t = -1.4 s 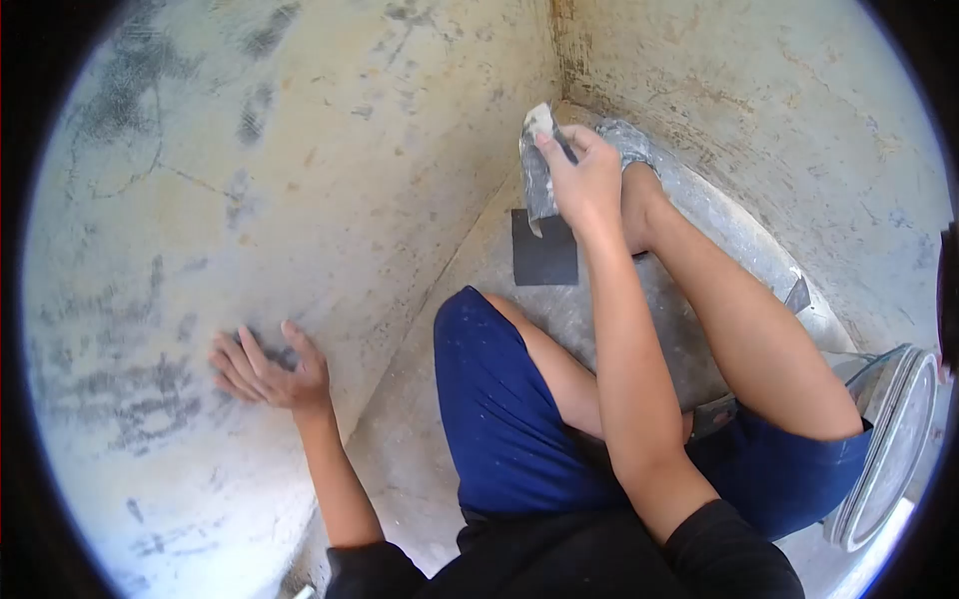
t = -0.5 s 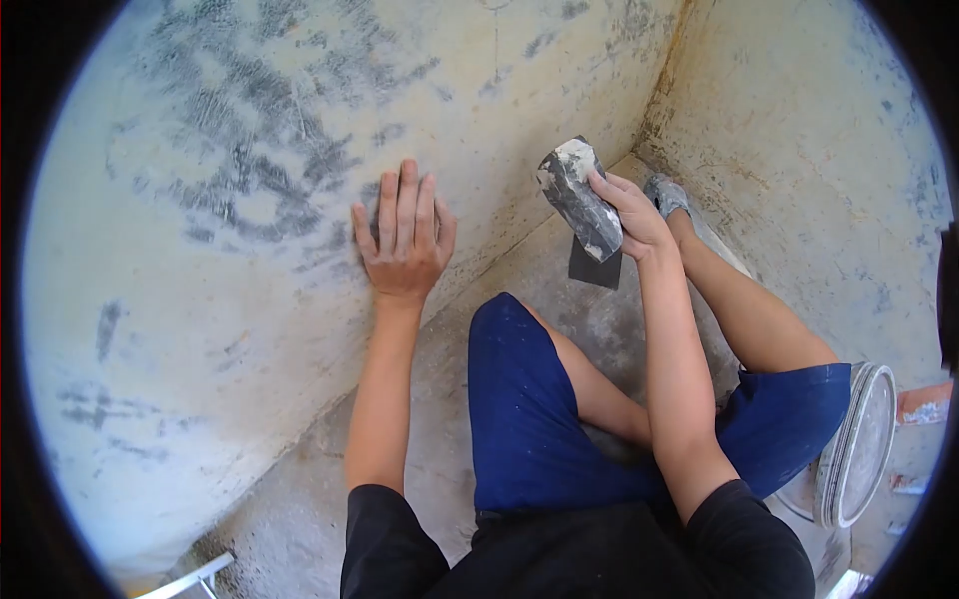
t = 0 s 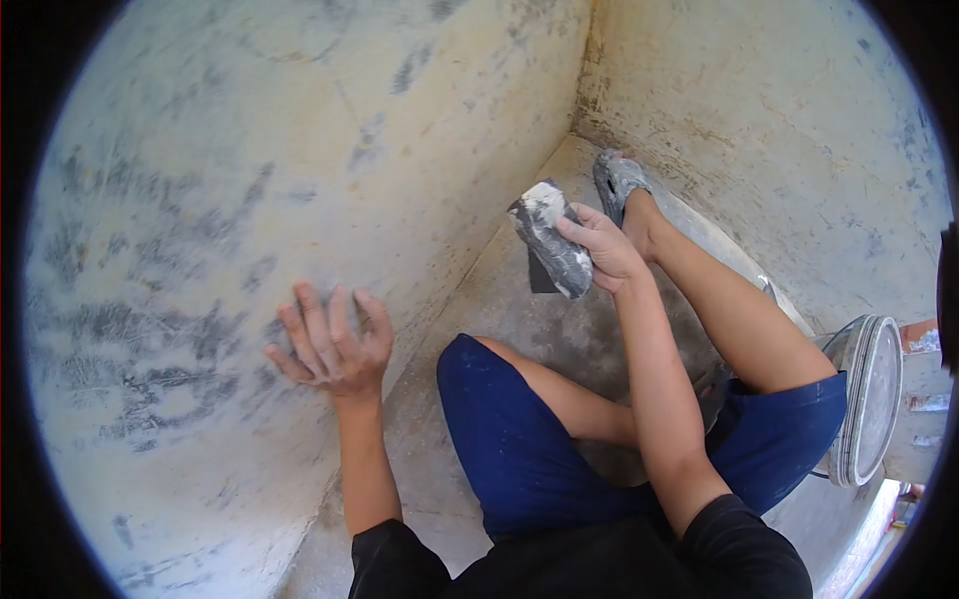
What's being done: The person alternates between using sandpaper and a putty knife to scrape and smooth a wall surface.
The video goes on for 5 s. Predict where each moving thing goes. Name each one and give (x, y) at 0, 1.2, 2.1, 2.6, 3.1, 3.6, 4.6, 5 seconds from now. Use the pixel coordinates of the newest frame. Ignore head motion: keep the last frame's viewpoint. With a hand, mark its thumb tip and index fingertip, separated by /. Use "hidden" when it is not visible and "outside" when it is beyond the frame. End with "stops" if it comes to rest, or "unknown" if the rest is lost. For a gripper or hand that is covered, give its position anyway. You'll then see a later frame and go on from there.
worn sandpaper sheet with tan backing: (551, 240) (548, 252) (440, 301) (424, 278) (413, 268) (406, 272) (390, 284) (377, 308)
left hand: (354, 294)/(338, 289) (417, 302)/(366, 289) (433, 296)/(430, 288) (411, 299)/(403, 288) (410, 297)/(400, 285) (394, 292)/(389, 289) (382, 305)/(378, 304) (373, 323)/(369, 326)
right hand: (556, 218)/(545, 216) (554, 229)/(554, 209) (427, 281)/(430, 262) (424, 270)/(432, 258) (418, 253)/(425, 250) (402, 260)/(417, 262) (391, 267)/(416, 273) (378, 283)/(399, 289)

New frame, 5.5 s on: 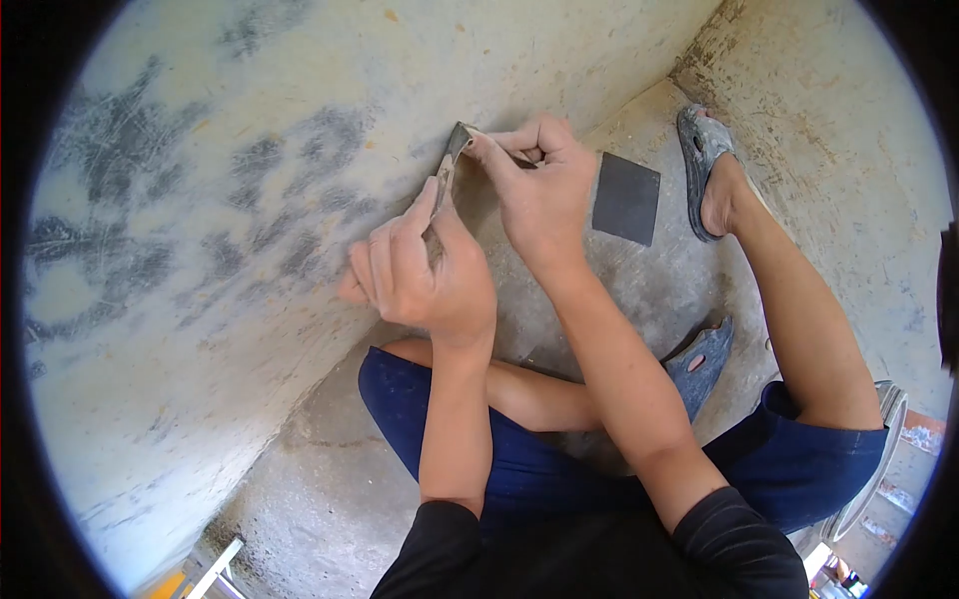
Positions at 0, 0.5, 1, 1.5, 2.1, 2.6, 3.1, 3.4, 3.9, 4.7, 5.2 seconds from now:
worn sandpaper sheet with tan backing: (456, 162) (405, 201) (440, 185) (433, 218) (428, 216) (409, 233) (392, 241) (370, 252) (380, 208) (410, 175) (367, 210)
left hand: (437, 188)/(431, 190) (386, 210)/(384, 216) (418, 199)/(417, 209) (406, 232)/(406, 251) (404, 228)/(407, 257) (401, 233)/(402, 263) (368, 247)/(377, 270) (363, 244)/(369, 270) (360, 211)/(360, 240) (370, 189)/(364, 231) (345, 212)/(345, 256)
right hand: (460, 144)/(492, 161) (420, 167)/(453, 182) (434, 159)/(469, 171) (435, 194)/(470, 208) (429, 196)/(458, 207) (402, 210)/(438, 222) (404, 202)/(439, 217) (391, 219)/(430, 225) (391, 180)/(435, 194) (407, 142)/(461, 159) (365, 155)/(418, 168)

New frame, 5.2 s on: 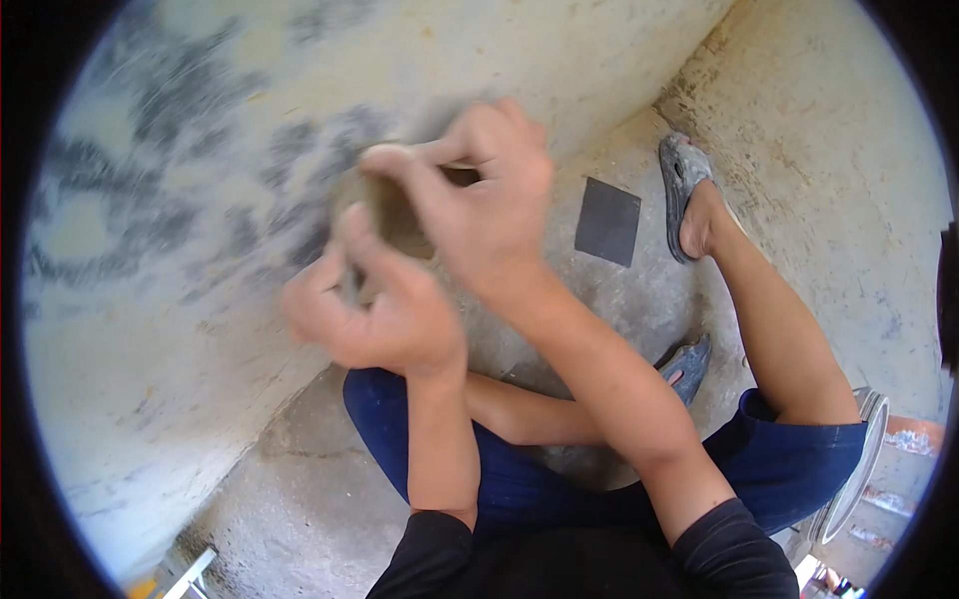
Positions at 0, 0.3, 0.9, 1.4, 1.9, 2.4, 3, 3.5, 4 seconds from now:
worn sandpaper sheet with tan backing: (381, 207) (355, 217) (355, 249) (396, 250) (385, 283) (353, 278) (330, 299) (380, 263) (343, 297)
left hand: (359, 208)/(355, 249) (347, 213)/(352, 252) (359, 261)/(367, 289) (393, 259)/(388, 288) (376, 295)/(358, 307) (337, 280)/(327, 296) (323, 299)/(322, 316) (360, 268)/(360, 281) (329, 297)/(328, 319)
right hand: (383, 156)/(431, 173) (375, 166)/(427, 185) (369, 219)/(411, 232) (400, 235)/(438, 242) (400, 271)/(414, 266) (374, 263)/(382, 261) (345, 282)/(357, 290) (393, 252)/(408, 257) (365, 272)/(383, 275)

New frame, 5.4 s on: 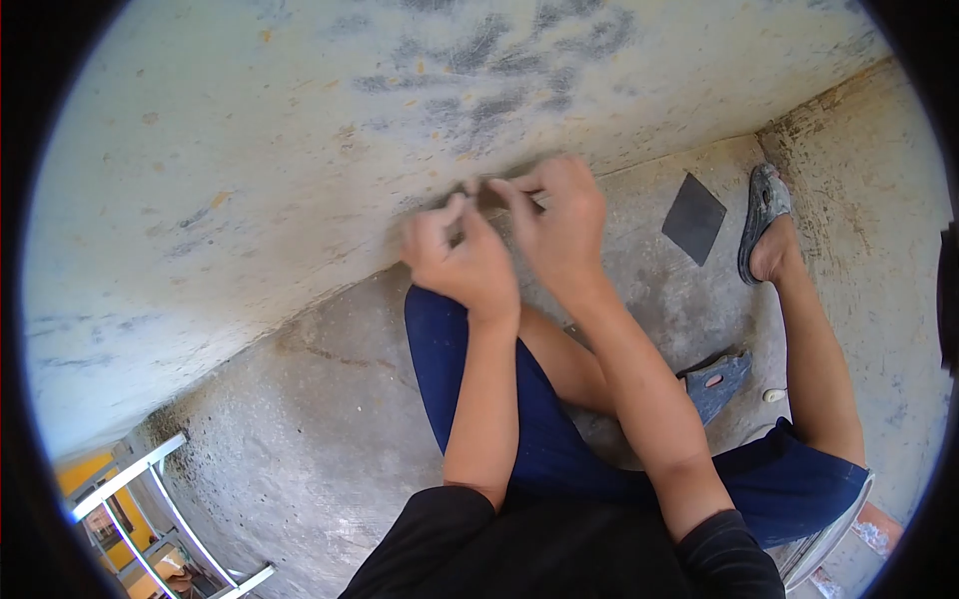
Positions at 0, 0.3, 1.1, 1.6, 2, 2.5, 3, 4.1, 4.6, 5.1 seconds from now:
worn sandpaper sheet with tan backing: (482, 195) (620, 234) (829, 218) (879, 371) (858, 308) (662, 245) hidden (601, 236) stops
putty knife with white handle: (775, 395) (775, 395) (775, 395) (787, 396) (814, 373) (819, 246) (569, 177) (523, 214) stops
left hand: (462, 201)/(462, 210) (610, 217)/(606, 206) (819, 183)/(803, 168) (890, 338)/(883, 325) (858, 264)/(847, 251) (630, 198)/(615, 202) (530, 201)/(559, 189) (488, 175)/(494, 175) (486, 173)/(497, 172) (482, 175)/(497, 184)
right hand: (504, 185)/(530, 197) (623, 230)/(645, 208) (822, 370)/(821, 367) (785, 400)/(786, 405) (818, 383)/(813, 372) (846, 292)/(825, 261) (584, 214)/(581, 225) (512, 246)/(507, 267) (520, 239)/(526, 264) (515, 245)/(519, 269)

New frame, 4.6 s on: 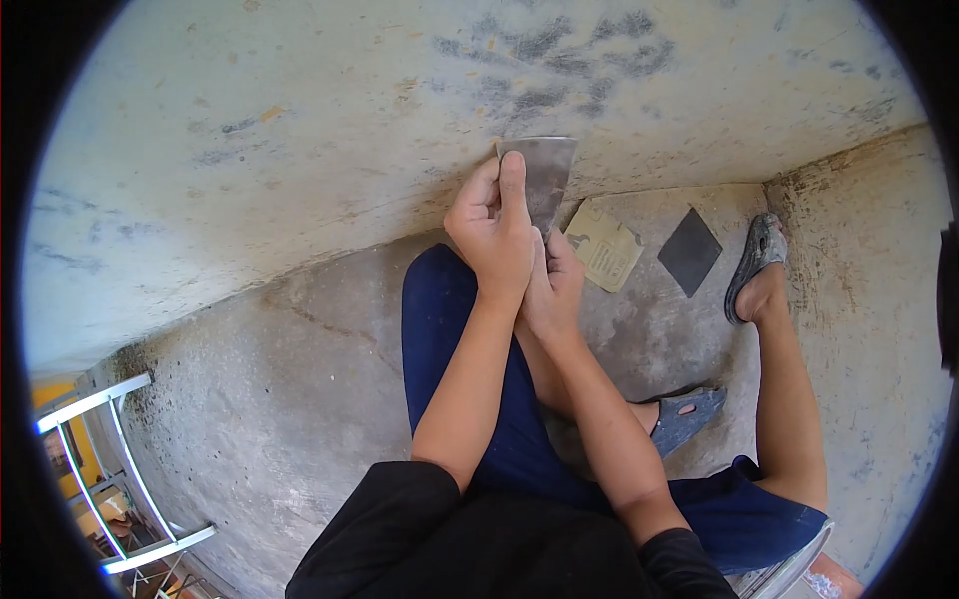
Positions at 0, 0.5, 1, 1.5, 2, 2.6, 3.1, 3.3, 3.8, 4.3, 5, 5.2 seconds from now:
putty knife with white handle: (542, 204) (539, 206) (541, 204) (543, 202) (534, 209) (530, 207) (529, 205) (532, 202) (532, 207) (514, 214) stops
left hand: (514, 160)/(522, 162) (510, 161)/(520, 173) (514, 154)/(522, 179) (514, 154)/(523, 169) (507, 162)/(517, 169) (503, 160)/(510, 165) (502, 157)/(507, 168) (505, 156)/(512, 168) (501, 160)/(511, 168) (481, 168)/(493, 176) stops
right hand: (528, 232)/(529, 257) (523, 236)/(521, 261) (525, 234)/(524, 257) (530, 231)/(532, 254) (521, 237)/(521, 258) (515, 234)/(511, 259) (513, 234)/(509, 259) (515, 234)/(511, 256) (523, 232)/(529, 257) (503, 239)/(508, 261) stops

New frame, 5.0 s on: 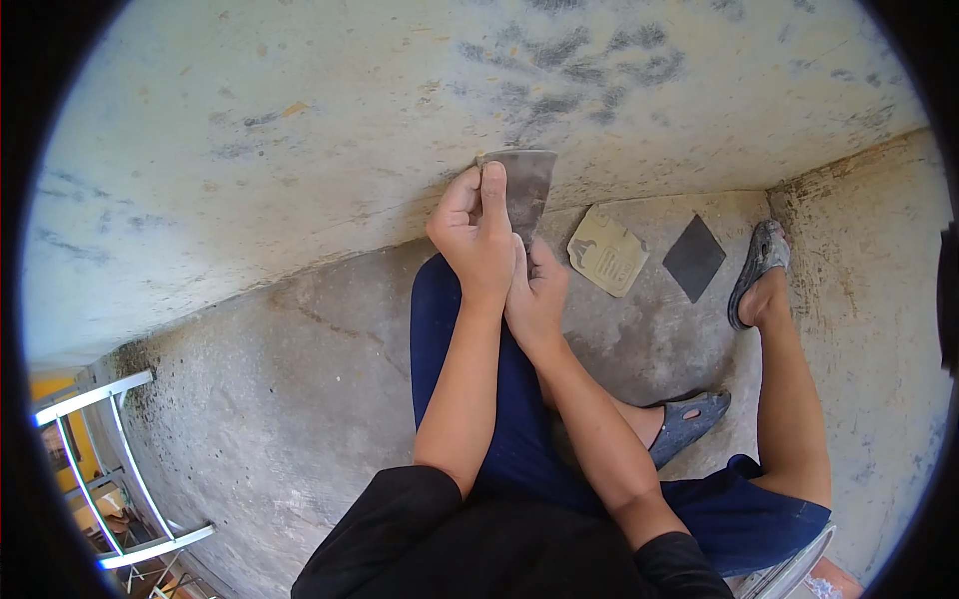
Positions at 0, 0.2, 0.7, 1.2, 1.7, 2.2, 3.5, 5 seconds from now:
putty knife with white handle: (523, 216) (525, 215) (531, 210) (530, 216) (531, 216) (527, 211) (526, 220) (662, 199)
left hand: (495, 166)/(503, 182) (494, 165)/(504, 182) (498, 163)/(508, 184) (500, 171)/(510, 187) (497, 166)/(507, 187) (492, 167)/(507, 183) (482, 179)/(500, 195) (663, 222)/(637, 173)
right hand: (510, 238)/(516, 262) (513, 237)/(520, 261) (521, 236)/(527, 255) (517, 239)/(523, 262) (521, 233)/(523, 252) (520, 231)/(527, 251) (520, 238)/(530, 257) (691, 212)/(690, 213)

